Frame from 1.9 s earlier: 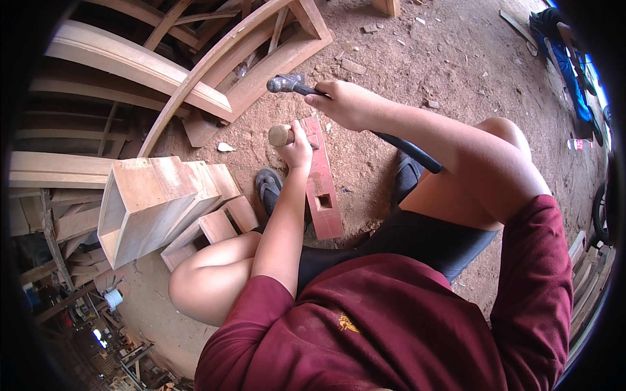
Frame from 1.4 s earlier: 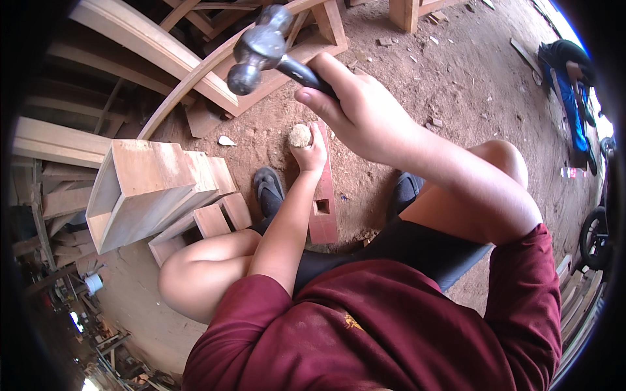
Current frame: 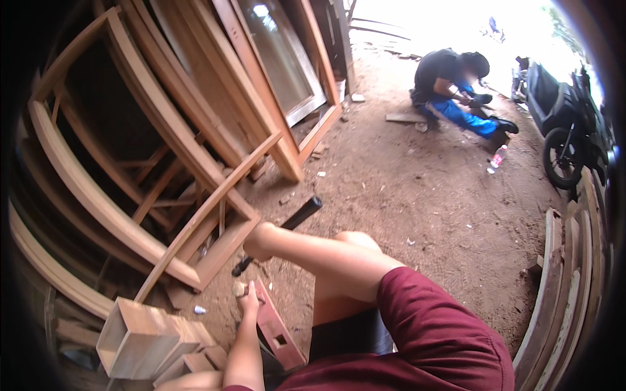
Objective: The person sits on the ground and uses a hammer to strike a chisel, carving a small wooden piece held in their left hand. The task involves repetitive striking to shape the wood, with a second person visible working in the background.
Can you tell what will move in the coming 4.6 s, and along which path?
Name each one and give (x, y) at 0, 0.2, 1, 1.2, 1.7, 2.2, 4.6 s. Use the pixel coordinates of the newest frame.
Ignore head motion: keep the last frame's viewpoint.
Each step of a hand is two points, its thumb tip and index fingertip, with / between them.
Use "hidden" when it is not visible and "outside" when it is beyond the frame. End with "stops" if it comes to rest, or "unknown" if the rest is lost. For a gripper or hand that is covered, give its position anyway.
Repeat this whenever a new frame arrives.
ball-peen hammer with black handle: (279, 233) (303, 232) (308, 248) (315, 248) (332, 256) (337, 262) (238, 286)
left hand: (246, 283)/(249, 289) (250, 281)/(252, 287) (243, 301)/(242, 296) (245, 301)/(245, 296) (252, 302)/(253, 297) (249, 300)/(249, 297) (255, 297)/(254, 295)
right hand: (261, 259)/(257, 255) (278, 265)/(277, 261) (297, 280)/(295, 277) (303, 282)/(303, 279) (319, 286)/(319, 285) (326, 293)/(325, 292) (242, 290)/(251, 282)

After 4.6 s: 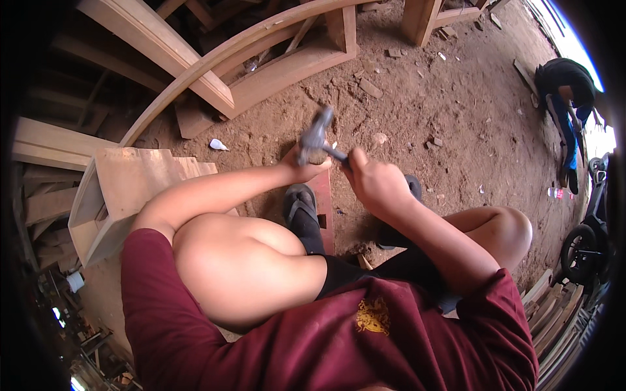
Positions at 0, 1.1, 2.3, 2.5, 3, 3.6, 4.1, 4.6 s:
ball-peen hammer with black handle: (339, 156) (382, 144) (377, 140) (377, 140) (374, 139) (368, 133) (361, 131) (381, 146)
wooden-handled chisel: (308, 154) (302, 155) (306, 144) (304, 144) (300, 148) (316, 150) (323, 143) (318, 135)
left hand: (329, 165)/(327, 160) (318, 161)/(317, 158) (321, 155)/(322, 151) (319, 149)/(320, 148) (315, 155)/(318, 151) (329, 159)/(328, 154) (336, 154)/(336, 146) (330, 148)/(329, 146)
right hand: (347, 167)/(362, 160) (374, 146)/(376, 159) (371, 147)/(374, 159) (371, 145)/(373, 158) (368, 145)/(372, 160) (362, 146)/(373, 146) (359, 153)/(377, 147) (372, 146)/(374, 161)

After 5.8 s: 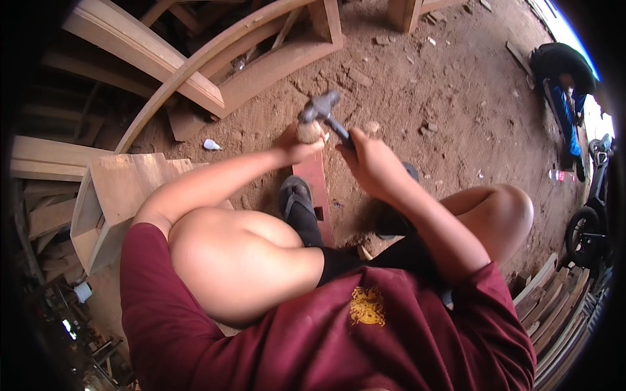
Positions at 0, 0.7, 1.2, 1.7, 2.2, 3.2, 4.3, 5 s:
ball-peen hammer with black handle: (341, 132) (337, 150) (373, 114) (324, 156) (362, 125) (367, 120) (336, 145) (363, 127)
wooden-handled chisel: (310, 134) (300, 146) (300, 143) (292, 155) (298, 146) (301, 149) (305, 149) (296, 148)
left hand: (323, 144)/(322, 140) (316, 149)/(315, 145) (315, 149)/(315, 146) (319, 158)/(319, 152) (314, 152)/(314, 150) (316, 152)/(317, 150) (318, 155)/(319, 148) (312, 152)/(313, 148)
right hand: (344, 145)/(356, 143) (343, 160)/(352, 155) (356, 134)/(360, 136) (334, 164)/(345, 159) (350, 137)/(357, 138) (353, 130)/(361, 136) (343, 162)/(354, 154) (350, 139)/(358, 146)

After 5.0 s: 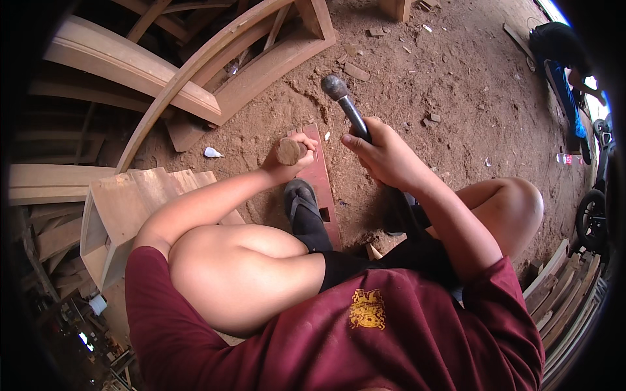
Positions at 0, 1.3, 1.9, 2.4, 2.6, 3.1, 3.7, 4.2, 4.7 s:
ball-peen hammer with black handle: (359, 125) (343, 132) (363, 135) (362, 131) (361, 129) (367, 133) (362, 138) (383, 132) (377, 141)
wooden-handled chisel: (294, 151) (310, 143) (295, 155) (292, 163) (291, 163) (305, 155) (303, 157) (252, 144) (271, 148)
left hand: (311, 154)/(312, 149) (325, 153)/(323, 146) (314, 157)/(313, 154) (309, 166)/(309, 160) (310, 165)/(309, 161) (324, 159)/(320, 152) (317, 161)/(315, 157) (268, 131)/(266, 137) (286, 141)/(286, 146)
right hand: (346, 139)/(356, 145) (343, 153)/(355, 144) (350, 146)/(360, 151) (348, 141)/(356, 148) (348, 141)/(356, 147) (340, 157)/(349, 138) (354, 153)/(359, 152) (368, 127)/(375, 136) (361, 139)/(369, 148)

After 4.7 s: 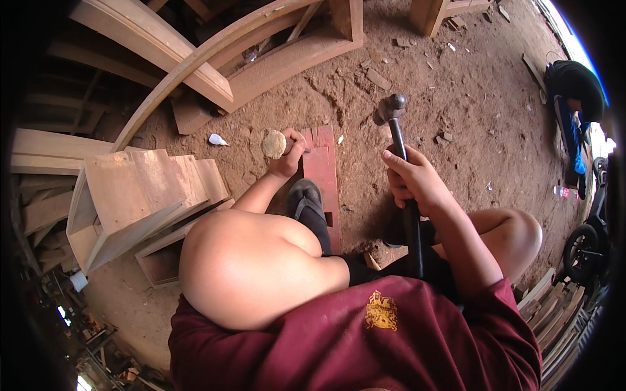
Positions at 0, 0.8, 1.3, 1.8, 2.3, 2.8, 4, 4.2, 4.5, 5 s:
ball-peen hammer with black handle: (401, 156) (397, 158) (396, 160) (399, 161) (398, 161) (396, 158) (385, 154) (350, 116) (308, 120) (374, 153)
wooden-handled chisel: (285, 146) (281, 139) (273, 131) (264, 145) (288, 128) (308, 119) (288, 137) (291, 134) (300, 131) (288, 141)
left hand: (301, 140)/(300, 146) (294, 136)/(292, 131) (289, 120)/(285, 127) (272, 129)/(272, 136) (304, 126)/(301, 131) (322, 130)/(317, 131) (306, 139)/(303, 141) (308, 136)/(306, 138) (313, 135)/(312, 134) (305, 141)/(302, 143)
right hand: (385, 152)/(391, 162) (382, 159)/(388, 167) (381, 159)/(386, 167) (383, 160)/(389, 168) (384, 161)/(389, 168) (384, 155)/(390, 164) (370, 163)/(379, 166) (334, 142)/(351, 129) (319, 133)/(327, 120) (358, 159)/(366, 159)

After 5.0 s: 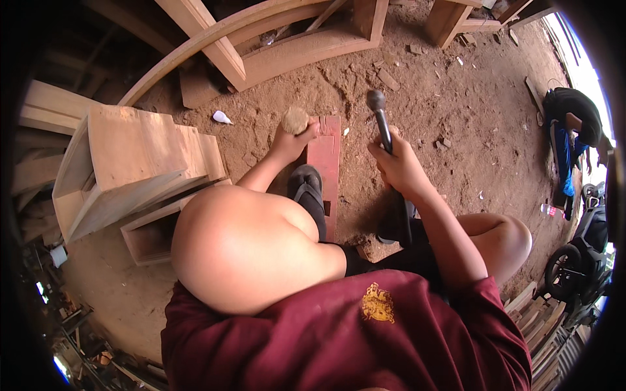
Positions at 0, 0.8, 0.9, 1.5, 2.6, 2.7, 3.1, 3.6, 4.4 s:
ball-peen hammer with black handle: (387, 143) (394, 152) (394, 152) (401, 96) (390, 150) (389, 151) (391, 120) (384, 95) (393, 155)
wooden-handled chisel: (299, 123) (297, 119) (297, 119) (314, 118) (305, 119) (305, 119) (307, 124) (318, 122) (309, 110)
left hand: (317, 125)/(313, 127) (313, 122)/(309, 123) (313, 122)/(309, 123) (329, 126)/(326, 127) (322, 125)/(318, 126) (322, 126)/(317, 127) (323, 129)/(319, 130) (332, 131)/(326, 130) (325, 117)/(320, 119)
right hand: (372, 146)/(378, 148) (379, 150)/(382, 157) (379, 150)/(382, 157) (366, 117)/(378, 109) (376, 153)/(380, 159) (374, 153)/(378, 159) (373, 133)/(380, 132) (357, 108)/(367, 102) (379, 160)/(381, 163)

